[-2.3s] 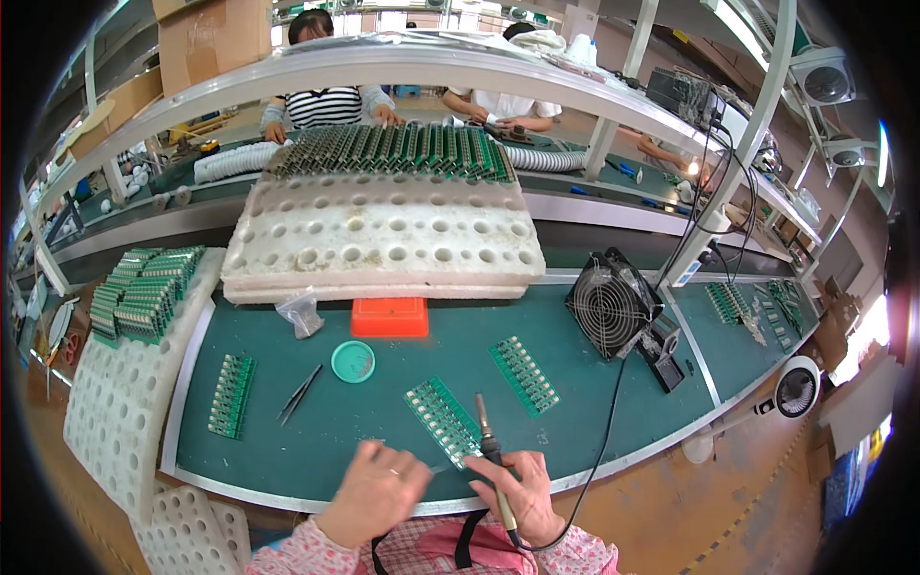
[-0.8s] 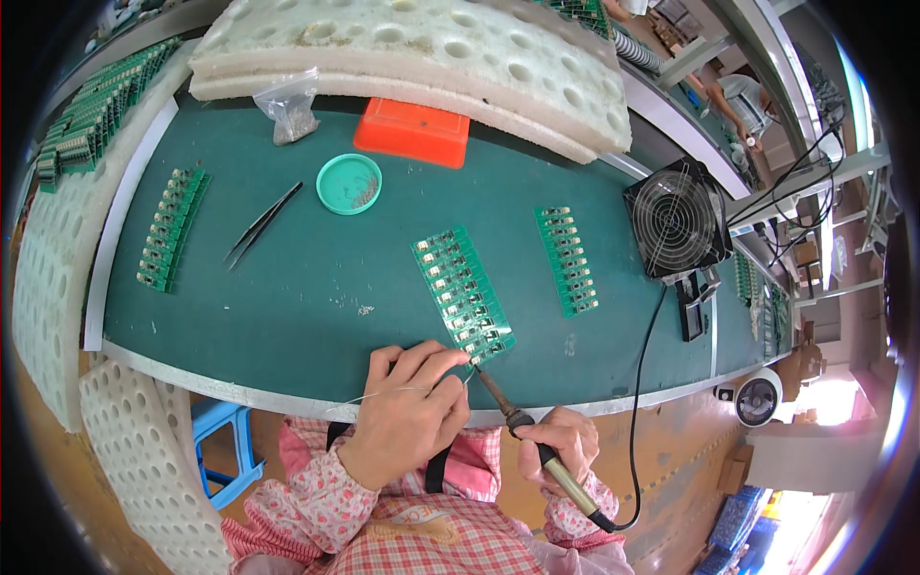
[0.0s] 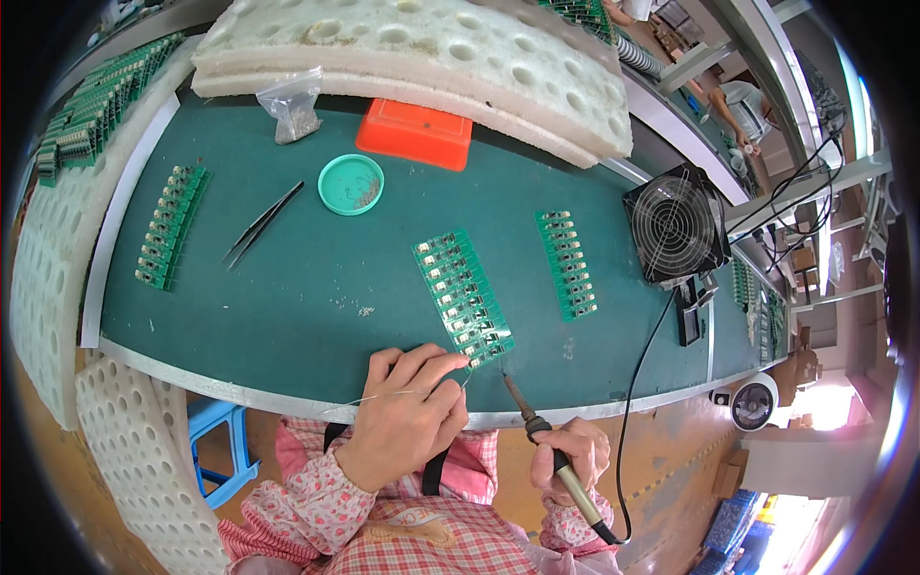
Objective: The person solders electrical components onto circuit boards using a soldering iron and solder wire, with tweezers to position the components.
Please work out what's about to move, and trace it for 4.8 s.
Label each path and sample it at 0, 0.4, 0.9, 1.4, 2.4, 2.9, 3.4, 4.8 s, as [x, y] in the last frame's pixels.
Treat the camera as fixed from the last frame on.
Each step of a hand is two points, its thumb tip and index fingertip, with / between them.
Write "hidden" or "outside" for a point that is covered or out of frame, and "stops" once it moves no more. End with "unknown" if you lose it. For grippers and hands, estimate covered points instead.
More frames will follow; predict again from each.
soldering iron: [551, 446] [531, 446] [506, 456] [605, 435] [572, 429] [551, 432] [559, 430] [563, 424]
thin solder wire: [402, 391] [400, 389] [399, 391] [407, 390] [383, 393] [387, 395] [387, 387] [395, 391]
left hand: [456, 397]/[448, 396] [456, 393]/[444, 401] [454, 394]/[444, 401] [463, 392]/[448, 401] [440, 400]/[425, 410] [442, 399]/[430, 410] [448, 389]/[437, 398] [456, 391]/[443, 401]
right hand: [537, 433]/[544, 434] [516, 437]/[525, 435] [500, 444]/[496, 442] [602, 427]/[605, 419] [562, 423]/[571, 415] [533, 424]/[543, 419] [537, 418]/[541, 417] [545, 412]/[550, 414]

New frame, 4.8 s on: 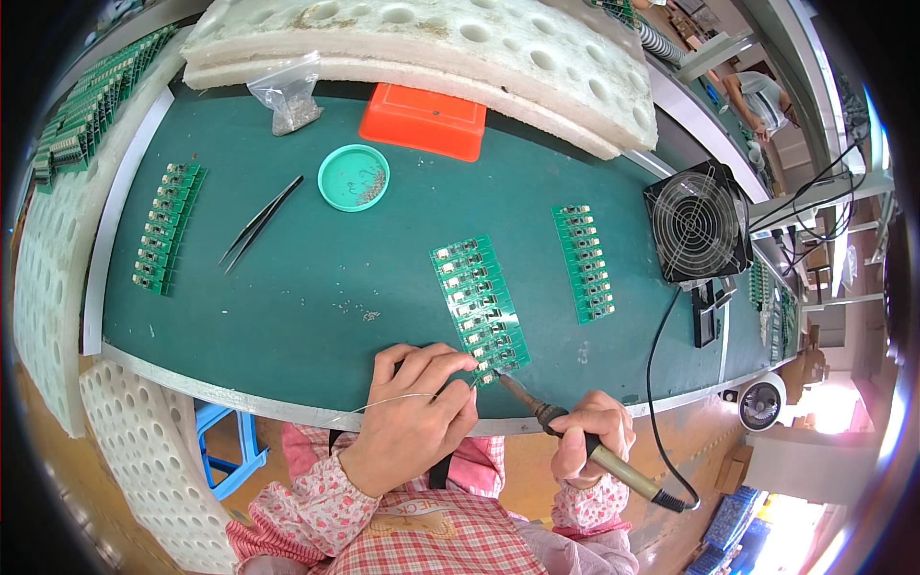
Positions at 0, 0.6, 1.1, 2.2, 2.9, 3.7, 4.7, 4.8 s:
soldering iron: [575, 436] [576, 428] [580, 424] [516, 461] [574, 437] [527, 449] [526, 406] [530, 395]
left hand: [466, 395]/[452, 406] [468, 394]/[456, 401] [468, 394]/[456, 402] [468, 396]/[459, 400] [468, 395]/[458, 391] [467, 385]/[460, 382] [475, 416]/[456, 409] [470, 411]/[452, 405]
right hand: [558, 423]/[563, 423] [558, 415]/[562, 412] [558, 406]/[560, 408] [503, 440]/[502, 440] [554, 417]/[561, 417] [510, 426]/[513, 424] [506, 416]/[499, 405] [506, 407]/[503, 397]

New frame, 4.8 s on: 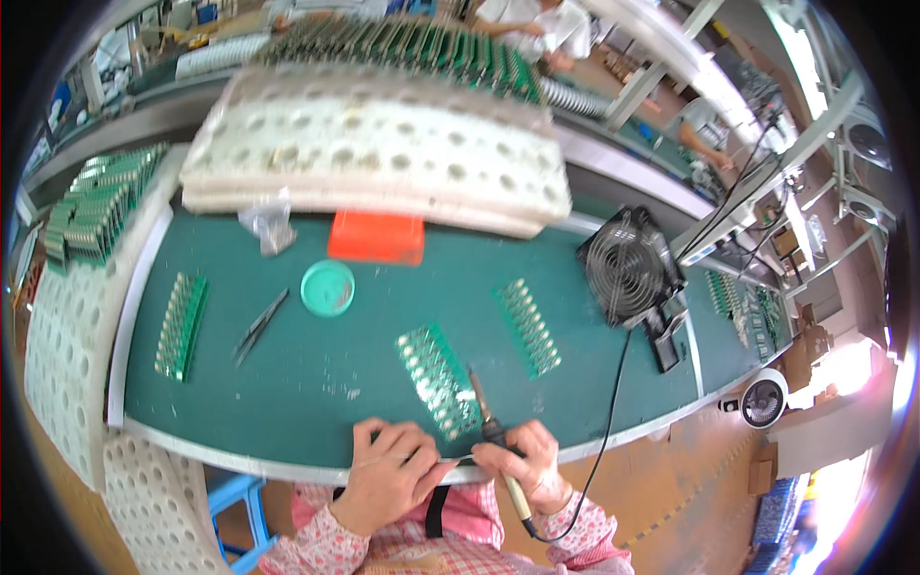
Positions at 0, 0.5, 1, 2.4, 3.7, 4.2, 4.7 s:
soldering iron: [497, 446] [536, 435] [680, 379] [513, 473] [524, 472] [493, 487] [506, 490]
thin solder wire: [400, 459] [375, 441] [380, 435] [382, 454] stops
left hand: [447, 465]/[429, 460] [425, 439]/[414, 445] [417, 439]/[412, 440] [438, 448]/[423, 456] [439, 450]/[429, 448] [440, 448]/[425, 456] [437, 449]/[423, 455]
right hand: [480, 459]/[472, 449] [515, 430]/[526, 421] [678, 359]/[685, 351] [489, 464]/[498, 459] [500, 460]/[516, 456] [476, 471]/[484, 469] [482, 478]/[498, 473]

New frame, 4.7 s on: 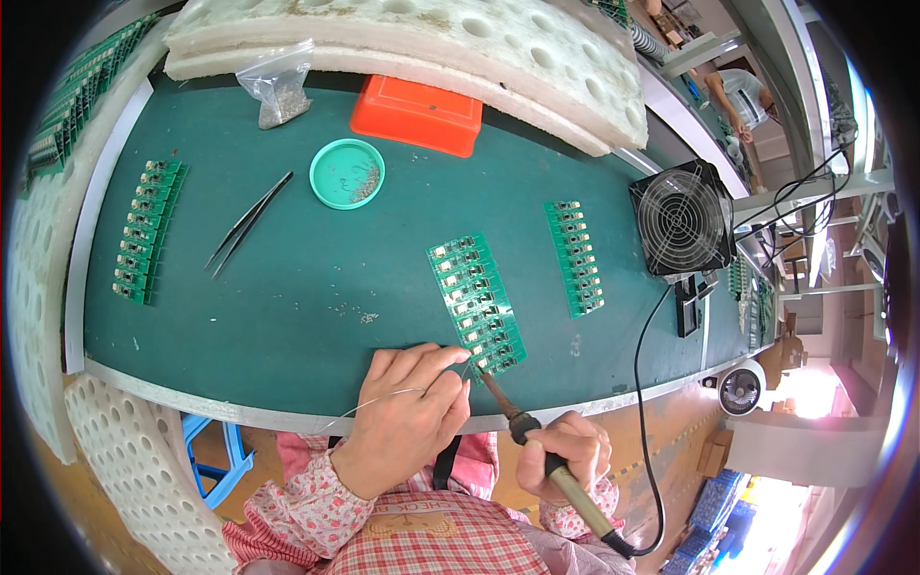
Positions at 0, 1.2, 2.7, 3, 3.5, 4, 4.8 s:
soldering iron: [543, 451] [519, 451] [551, 421] [536, 432] [530, 438] [561, 425] [550, 434]
thin solder wire: [395, 392] [395, 390] [395, 381] [394, 381] [393, 381] [391, 379] [385, 376]
left hand: [459, 390]/[444, 397] [460, 388]/[443, 396] [459, 378]/[449, 377] unknown
right hand: [516, 433]/[538, 431] [499, 431]/[512, 430] [522, 404]/[541, 402] [510, 412]/[526, 409] [505, 415]/[521, 413] [533, 406]/[554, 404] [518, 414]/[536, 414]

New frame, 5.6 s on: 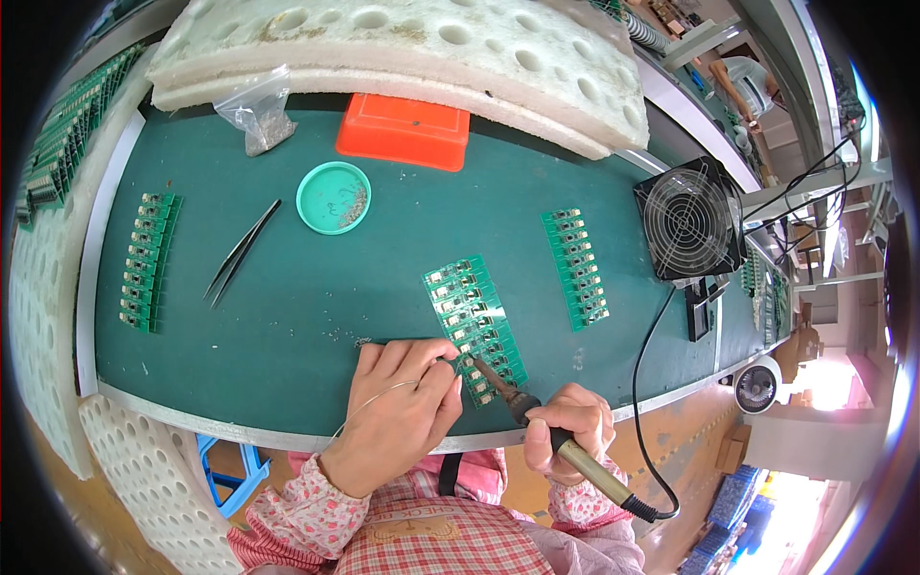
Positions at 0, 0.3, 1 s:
soldering iron: [549, 431] [546, 433] [513, 453]
right hand: [519, 412]/[543, 412] [512, 418]/[535, 413] [495, 424]/[504, 428]

